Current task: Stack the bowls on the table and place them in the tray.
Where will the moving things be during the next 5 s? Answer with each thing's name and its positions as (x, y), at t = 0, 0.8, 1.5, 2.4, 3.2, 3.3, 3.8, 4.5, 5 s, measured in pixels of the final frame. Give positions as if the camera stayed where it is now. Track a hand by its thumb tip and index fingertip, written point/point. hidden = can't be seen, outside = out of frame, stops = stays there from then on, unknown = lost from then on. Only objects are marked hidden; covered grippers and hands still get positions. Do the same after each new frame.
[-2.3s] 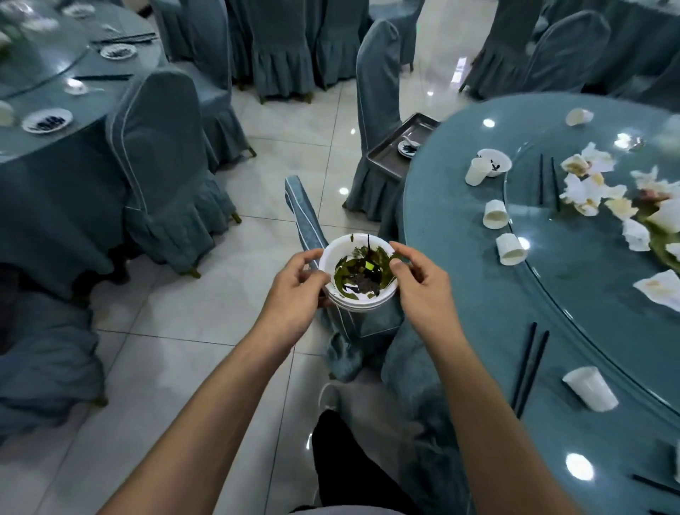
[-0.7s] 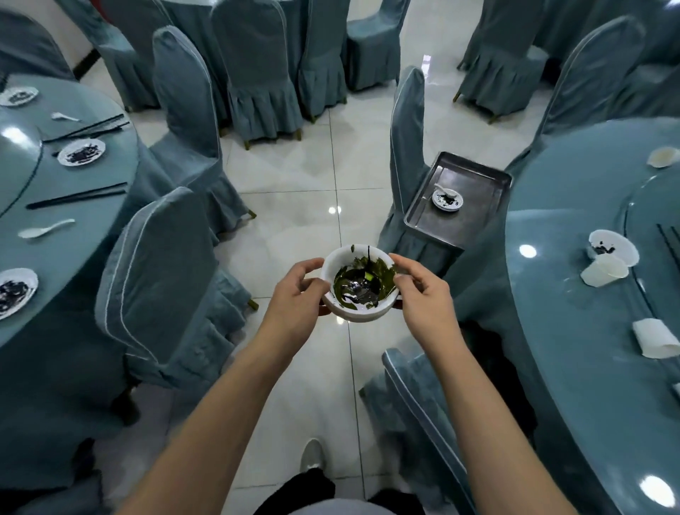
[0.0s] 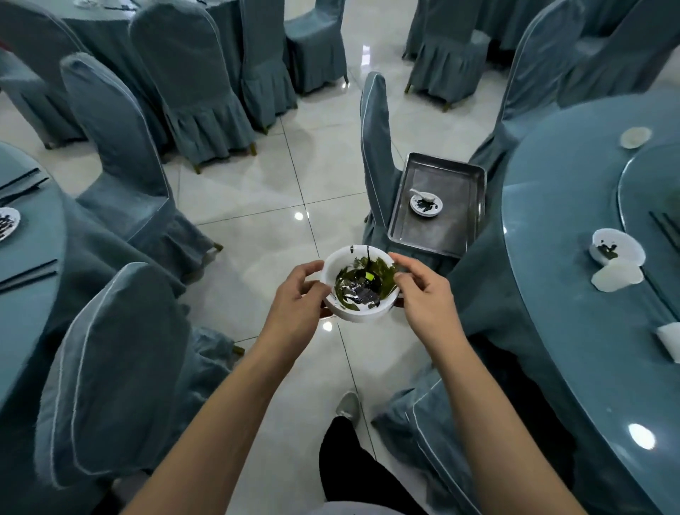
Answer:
stack of white bowls with green and dark residue: (360, 282) (464, 206) (518, 188) (570, 203) (561, 213) stops
white bowl with green sauce: (617, 248) (617, 248) (617, 248) (617, 248) (617, 248) (611, 243) (610, 267) (609, 235) (553, 229)
left hand: (323, 282)/(329, 261) (437, 195)/(449, 184) (497, 173)/(512, 166) (551, 186)/(563, 184) (549, 200)/(553, 200) (548, 200)/(552, 199) (547, 200)/(553, 199) (549, 198)/(555, 198) (545, 188)/(554, 195)
right hand: (401, 273)/(387, 252) (498, 216)/(496, 196) (546, 206)/(550, 187) (592, 216)/(596, 210) (606, 212)/(612, 214) (630, 214)/(639, 215) (635, 253)/(631, 253) (642, 234)/(645, 222) (596, 217)/(603, 208)

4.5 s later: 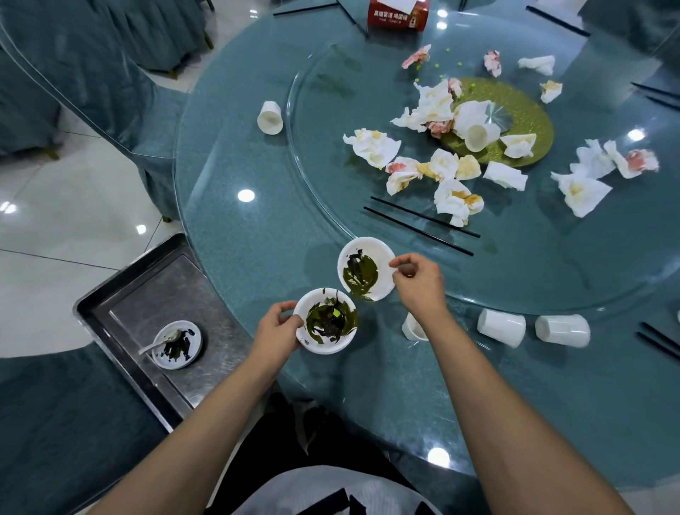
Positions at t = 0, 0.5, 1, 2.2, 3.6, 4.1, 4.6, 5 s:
stack of white bowls with green and dark residue: (325, 321) (321, 327) (322, 327) (174, 377) (189, 384) (187, 382) (194, 378) (194, 378)
white bowl with green sauce: (368, 269) (328, 316) (326, 320) (186, 368) (190, 382) (187, 380) (192, 377) (192, 377)
left hand: (298, 321)/(300, 306) (283, 316)/(298, 310) (284, 316)/(297, 309) (134, 393)/(144, 376) (170, 390)/(171, 385) (168, 388)/(170, 381) (149, 372)/(152, 361) (141, 345)/(145, 331)
right hand: (399, 275)/(391, 266) (356, 300)/(352, 288) (348, 302)/(341, 301) (198, 338)/(192, 338) (199, 367)/(197, 362) (197, 365)/(197, 358) (177, 349)/(177, 335) (179, 320)/(177, 301)

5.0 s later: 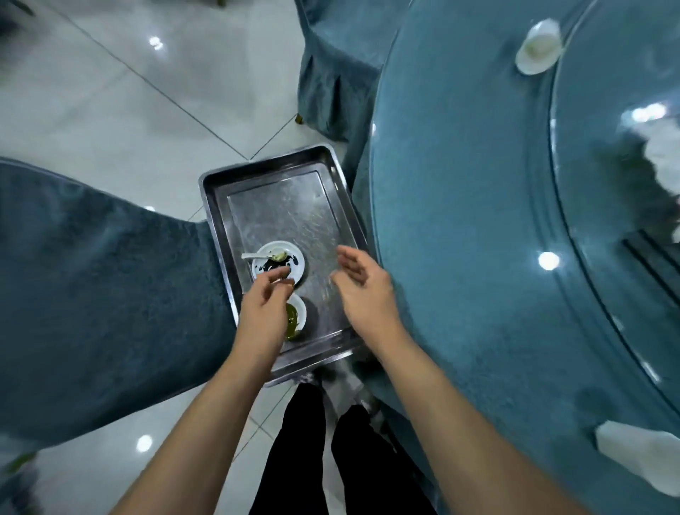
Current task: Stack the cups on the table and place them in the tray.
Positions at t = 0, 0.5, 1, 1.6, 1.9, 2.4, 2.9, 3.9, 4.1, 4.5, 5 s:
small white cup: (539, 48) (539, 48) (539, 48) (539, 48) (539, 48) (538, 46) (535, 70) (534, 169) (541, 201) (562, 277) (597, 350)
left hand: (285, 283)/(294, 267) (408, 240)/(421, 221) (500, 183)/(512, 168) (516, 72)/(533, 58) (516, 53)/(522, 40) (521, 54)/(523, 35) (522, 72)/(528, 49) (553, 188)/(543, 146) (558, 223)/(553, 179) (578, 307)/(584, 259) (605, 384)/(627, 340)
right hand: (332, 272)/(336, 246) (493, 249)/(499, 219) (587, 192)/(595, 163) (581, 83)/(575, 68) (572, 57)/(569, 42) (558, 54)/(559, 40) (564, 68)/(563, 51) (579, 174)/(567, 161) (601, 205)/(588, 192) (653, 295)/(641, 275) outside

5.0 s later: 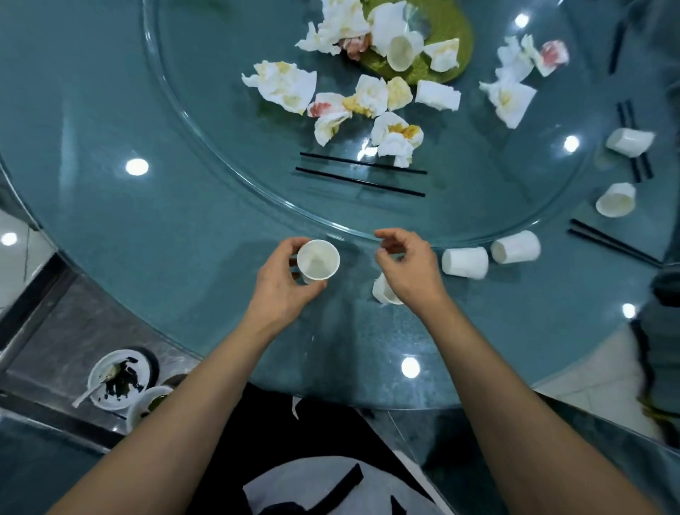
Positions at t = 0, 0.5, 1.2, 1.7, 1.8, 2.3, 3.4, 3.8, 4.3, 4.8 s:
small white cup: (318, 260) (342, 277) (347, 283) (343, 288) (345, 287) (350, 287) (409, 283) (416, 285) (423, 287) (426, 292)
small white cup: (386, 290) (394, 286) (401, 268) (358, 276) (355, 278) (351, 279) (407, 279) (414, 280) (422, 283) (426, 287)
small white cup: (465, 262) (465, 262) (465, 262) (465, 262) (465, 262) (465, 262) (465, 263) (456, 279) (470, 259) (435, 280)
left hand: (325, 282)/(313, 248) (350, 299)/(338, 266) (357, 309)/(342, 268) (357, 308)/(340, 271) (358, 309)/(338, 270) (362, 303)/(348, 261) (417, 305)/(411, 265) (423, 306)/(419, 266) (433, 308)/(429, 268) (442, 311)/(431, 263)
right hand: (379, 252)/(375, 236) (390, 309)/(410, 265) (394, 289)/(413, 256) (358, 304)/(368, 257) (355, 308)/(364, 256) (358, 298)/(362, 258) (485, 275)/(483, 275) (479, 280)/(483, 281) (498, 264)/(502, 255) (459, 273)/(461, 267)

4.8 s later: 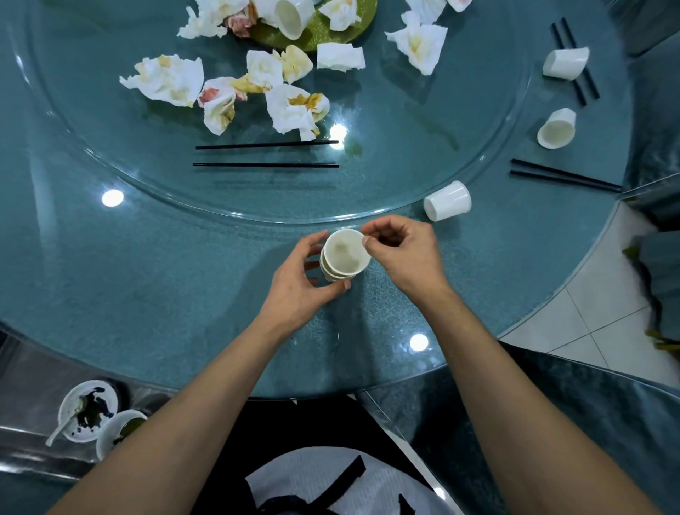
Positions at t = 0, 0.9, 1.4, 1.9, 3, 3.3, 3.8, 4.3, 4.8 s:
small white cup: (338, 267) (349, 254) (349, 253) (350, 252) (351, 253) (352, 252) (352, 255) (389, 286) (561, 419)
small white cup: (341, 261) (349, 251) (349, 250) (350, 249) (352, 248) (354, 248) (354, 251) (392, 284) (567, 415)
small white cup: (345, 253) (355, 244) (357, 243) (355, 242) (359, 242) (361, 242) (360, 247) (408, 287) (671, 502)
small white cup: (447, 201) (448, 201) (448, 204) (422, 203) (352, 240) (355, 240) (356, 244) (398, 275) (569, 401)
left hand: (352, 284)/(332, 235) (358, 270)/(344, 228) (360, 270)/(345, 228) (360, 270)/(346, 228) (368, 268)/(344, 214) (367, 263)/(350, 216) (366, 268)/(352, 222) (403, 311)/(404, 253) (571, 457)/(590, 379)
right hand: (365, 240)/(362, 233) (446, 213)/(464, 198) (451, 210)/(464, 201) (431, 220)/(435, 215) (369, 249)/(367, 217) (374, 247)/(372, 216) (400, 264)/(406, 237) (447, 319)/(461, 293) (602, 476)/(627, 451)

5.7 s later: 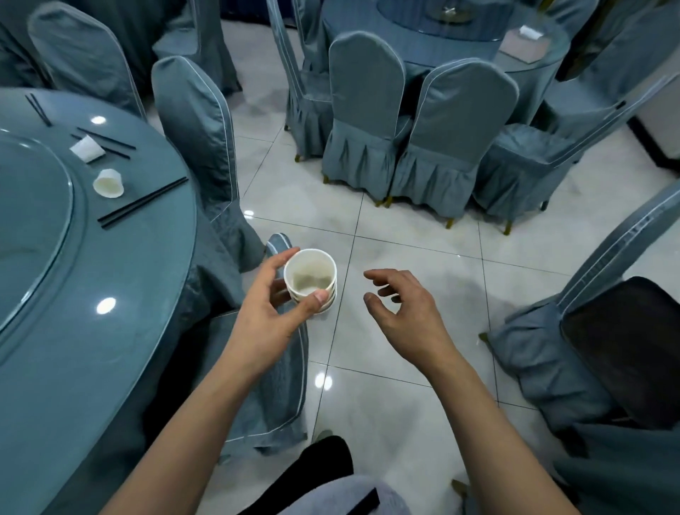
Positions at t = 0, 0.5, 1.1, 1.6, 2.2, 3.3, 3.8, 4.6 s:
small white cup: (310, 291) (315, 215) (276, 168) (260, 124) (216, 130) (123, 166) (119, 178) (123, 180)
small white cup: (310, 286) (314, 212) (274, 165) (257, 121) (213, 128) (121, 165) (117, 177) (121, 180)
small white cup: (310, 280) (314, 208) (273, 163) (255, 119) (209, 126) (119, 164) (116, 177) (120, 179)
small white cup: (310, 274) (314, 204) (271, 159) (252, 116) (205, 124) (115, 164) (113, 177) (117, 179)
left hand: (327, 294)/(302, 252) (331, 217)/(304, 192) (291, 168)/(261, 149) (271, 116)/(238, 113) (222, 121)/(189, 124) (134, 158)/(101, 166) (129, 170)/(99, 182) (134, 173)/(100, 184)
right hand: (367, 295)/(365, 274) (357, 220)/(352, 205) (311, 173)/(303, 162) (284, 130)/(273, 121) (234, 125)/(222, 119) (128, 145)/(121, 147) (103, 163)/(96, 164) (105, 173)/(104, 172)

